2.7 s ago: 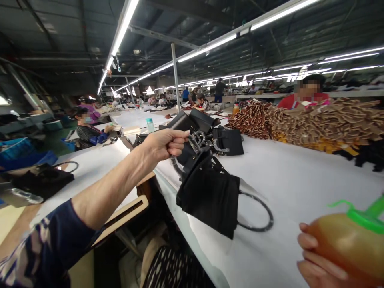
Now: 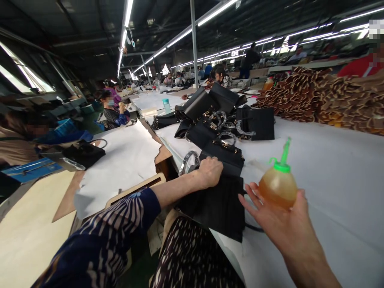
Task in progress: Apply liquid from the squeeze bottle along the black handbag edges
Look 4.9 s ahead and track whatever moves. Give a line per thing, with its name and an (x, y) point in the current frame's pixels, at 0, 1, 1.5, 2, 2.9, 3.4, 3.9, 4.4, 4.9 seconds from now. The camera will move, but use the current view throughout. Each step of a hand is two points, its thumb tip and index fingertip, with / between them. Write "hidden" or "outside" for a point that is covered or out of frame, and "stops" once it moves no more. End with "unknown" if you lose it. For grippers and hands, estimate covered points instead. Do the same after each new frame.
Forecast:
black handbag with plastic-wrapped handles: (213, 204) (232, 229) hidden hidden (250, 201) (237, 192) (235, 190) (237, 191) (242, 193)
squeeze bottle with green nozzle: (278, 187) outside outside outside (296, 157) (298, 153) (284, 150) (280, 151) (284, 151)
left hand: (217, 175)/(216, 171) (225, 141)/(227, 149) unknown

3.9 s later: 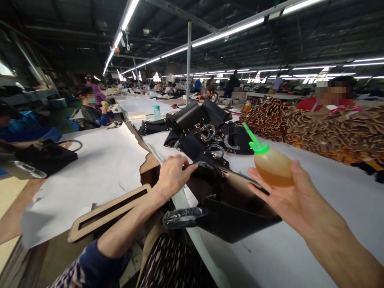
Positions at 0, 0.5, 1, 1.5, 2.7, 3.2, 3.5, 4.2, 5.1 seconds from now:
black handbag with plastic-wrapped handles: (231, 204) (229, 204) (234, 207) (239, 209) (234, 207) (233, 209) (235, 210) (235, 210) (199, 287)
squeeze bottle with green nozzle: (274, 167) (271, 168) (274, 168) (285, 172) (277, 173) (280, 172) (289, 176) (284, 176) (295, 213)
left hand: (198, 165)/(189, 168) (199, 193)/(198, 173) unknown
right hand: (289, 157)/(269, 155) (286, 158)/(266, 157) (289, 158)/(268, 158) (304, 162)/(279, 160) (299, 163)/(272, 160) (305, 162)/(273, 159) (313, 168)/(278, 164) (309, 167)/(276, 163) unknown

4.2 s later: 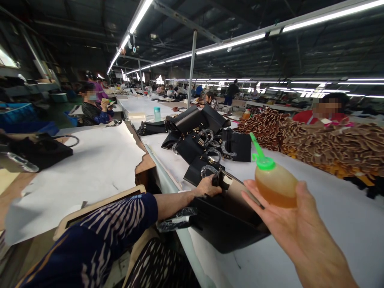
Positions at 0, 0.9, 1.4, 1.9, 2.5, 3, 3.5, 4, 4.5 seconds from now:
black handbag with plastic-wrapped handles: (228, 216) outside outside outside outside outside outside outside (175, 286)
squeeze bottle with green nozzle: (276, 184) (285, 222) (290, 243) (283, 239) (285, 246) (283, 246) (277, 237) (283, 244) (283, 254)
left hand: (221, 190)/(224, 184) (206, 223)/(208, 222) (198, 230)/(201, 233) (197, 229)/(200, 233) (197, 232)/(201, 234) (196, 229)/(197, 232) (197, 230)/(197, 231) stops

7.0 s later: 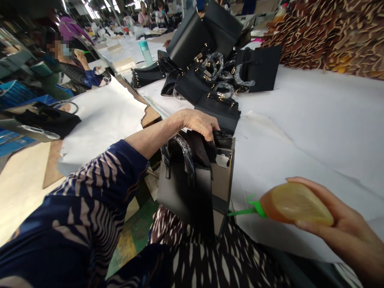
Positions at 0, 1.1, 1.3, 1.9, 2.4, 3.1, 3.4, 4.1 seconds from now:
black handbag with plastic-wrapped handles: (197, 180) (228, 129) (230, 133) (229, 155) (226, 173) (221, 176) (220, 178) (218, 179)
squeeze bottle with green nozzle: hidden (329, 144) (330, 147) (318, 161) (315, 170) (311, 183) (308, 187) (304, 206)
left hand: (213, 148)/(215, 147) (236, 107)/(237, 103) (236, 113)/(239, 109) (220, 143)/(235, 137) (216, 167)/(234, 151) (217, 169)/(231, 157) (219, 169)/(231, 158) (221, 168)/(231, 157)

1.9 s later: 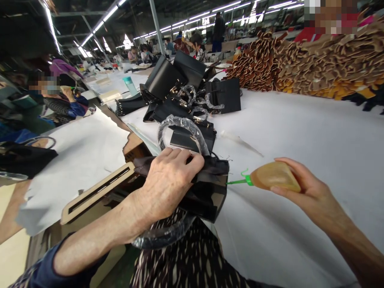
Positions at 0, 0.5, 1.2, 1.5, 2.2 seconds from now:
black handbag with plastic-wrapped handles: (191, 186) (189, 206) (186, 209) (185, 211) (184, 212)
squeeze bottle with green nozzle: (275, 178) (274, 187) (276, 200) (275, 205) (274, 226)
left hand: (183, 174)/(195, 167) (180, 199)/(196, 180) (182, 201)/(195, 187) (184, 201)/(196, 187) (186, 199)/(196, 186)
right hand: (271, 184)/(276, 163) (270, 193)/(276, 172) (273, 203)/(278, 185) (271, 208)/(276, 189) (269, 234)/(272, 205)

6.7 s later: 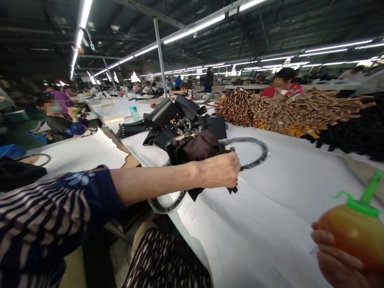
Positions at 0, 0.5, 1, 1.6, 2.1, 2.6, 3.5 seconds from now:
black handbag with plastic-wrapped handles: (198, 160) hidden hidden (223, 211) (228, 212) (238, 209) (238, 214)
squeeze bottle with green nozzle: hidden hidden (276, 158) (268, 158) (266, 151) (265, 156) (209, 153)

